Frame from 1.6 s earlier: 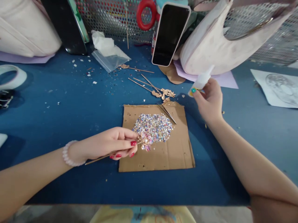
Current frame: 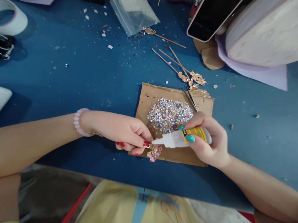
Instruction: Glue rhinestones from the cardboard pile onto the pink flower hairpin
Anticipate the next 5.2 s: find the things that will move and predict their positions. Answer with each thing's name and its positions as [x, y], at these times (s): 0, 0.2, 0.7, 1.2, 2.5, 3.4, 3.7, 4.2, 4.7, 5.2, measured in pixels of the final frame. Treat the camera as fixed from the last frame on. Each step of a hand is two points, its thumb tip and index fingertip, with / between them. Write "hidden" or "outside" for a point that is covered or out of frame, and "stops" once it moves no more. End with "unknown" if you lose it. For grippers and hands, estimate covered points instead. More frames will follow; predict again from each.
white glue bottle with yellow label: [184, 138] [184, 138] [189, 141] [196, 125] [194, 131] [190, 132] stops
pink flower hairpin: [154, 151] [154, 150] [155, 147] [161, 134] [161, 134] [161, 135] [161, 135] [161, 135] [161, 138] [161, 138]
left hand: [148, 148]/[144, 157] [148, 150]/[142, 156] [147, 150]/[143, 155] [153, 137]/[153, 143] [156, 136]/[164, 142] [156, 136]/[163, 144] [154, 139]/[164, 144] [155, 140]/[164, 144] [154, 140]/[160, 149] [154, 141]/[162, 149]
right hand: [186, 135]/[186, 134] [185, 135]/[185, 134] [191, 138]/[189, 135] [215, 136]/[192, 116] [190, 135]/[193, 127] [187, 134]/[190, 129] [186, 134]/[190, 129] [186, 133]/[188, 130] [186, 132]/[189, 129] [187, 132]/[189, 128]

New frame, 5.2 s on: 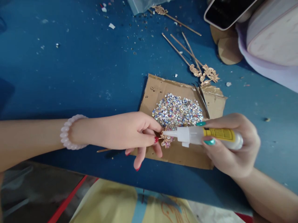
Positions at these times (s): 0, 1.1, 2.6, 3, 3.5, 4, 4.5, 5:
right hand: [200, 135]/[201, 130] [202, 145]/[204, 133] [211, 144]/[202, 124] [209, 145]/[199, 130] [201, 145]/[196, 133] [201, 142]/[198, 133] [204, 143]/[198, 134] [206, 142]/[200, 133]

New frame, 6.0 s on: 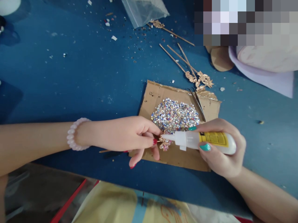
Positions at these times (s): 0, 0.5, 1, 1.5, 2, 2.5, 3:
white glue bottle with yellow label: [201, 141] [201, 141] [201, 141] [204, 144] [206, 147] [207, 151] [205, 146]
left hand: [155, 143]/[167, 151] [155, 142]/[166, 152] [155, 146]/[166, 152] [154, 143]/[165, 154] [154, 144]/[165, 154] [154, 144]/[165, 153] [154, 145]/[164, 158]
right hand: [199, 141]/[194, 134] [197, 141]/[193, 133] [194, 142]/[193, 133] [197, 149]/[196, 133] [196, 149]/[195, 139] [198, 154]/[195, 141] [193, 153]/[193, 136]

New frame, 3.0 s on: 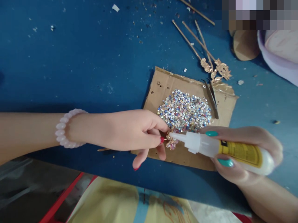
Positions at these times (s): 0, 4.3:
white glue bottle with yellow label: [222, 149] [247, 140]
pink flower hairpin: [171, 141] [176, 132]
left hand: [160, 143]/[170, 157] [165, 134]/[176, 141]
right hand: [206, 155]/[207, 136] [253, 160]/[244, 124]

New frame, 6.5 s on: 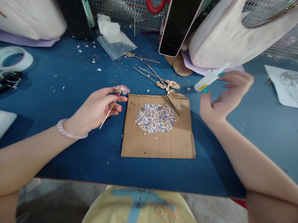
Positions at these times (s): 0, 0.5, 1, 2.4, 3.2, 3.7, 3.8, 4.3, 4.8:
pink flower hairpin: [121, 92] [117, 97] [105, 82] [125, 95] [138, 128] [138, 134] [138, 135] stops
metal tweezers: [171, 105] [171, 104] [169, 103] [173, 97] [178, 98] [177, 109] [178, 108] [178, 114] [178, 117]
left hand: [120, 98]/[124, 92] [115, 101]/[120, 94] [105, 87]/[110, 82] [121, 103]/[125, 98] [132, 129]/[136, 133] [132, 139]/[140, 138] [132, 141]/[141, 139] [132, 146]/[144, 138] [132, 140]/[142, 138]
right hand: [204, 92]/[215, 79] [177, 102]/[176, 105] [173, 104]/[175, 105] [180, 99]/[176, 100] [184, 107]/[169, 105] [174, 111]/[169, 111] [174, 111]/[170, 111] [169, 117]/[168, 118] [169, 119]/[167, 120]

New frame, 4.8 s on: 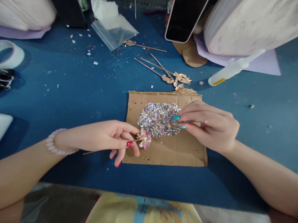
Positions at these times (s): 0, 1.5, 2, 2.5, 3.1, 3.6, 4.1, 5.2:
pink flower hairpin: [143, 139] [139, 179] [145, 176] [141, 116] [146, 128] [144, 149] [144, 148] [141, 179]
metal tweezers: [191, 122] [191, 125] [192, 125] [193, 124] [192, 127] [188, 129] stops
left hand: [134, 145]/[145, 141] [122, 178]/[129, 188] [132, 171]/[136, 181] [134, 127]/[138, 127] [137, 137]/[144, 131] [133, 153]/[142, 148] [133, 151]/[142, 146] [129, 176]/[130, 186]
right hand: [177, 123]/[175, 125] [176, 126]/[175, 128] [176, 126]/[175, 129] [176, 125]/[174, 130] [176, 128]/[174, 133] [172, 132]/[174, 135] [174, 131]/[174, 137] [174, 134]/[175, 139]

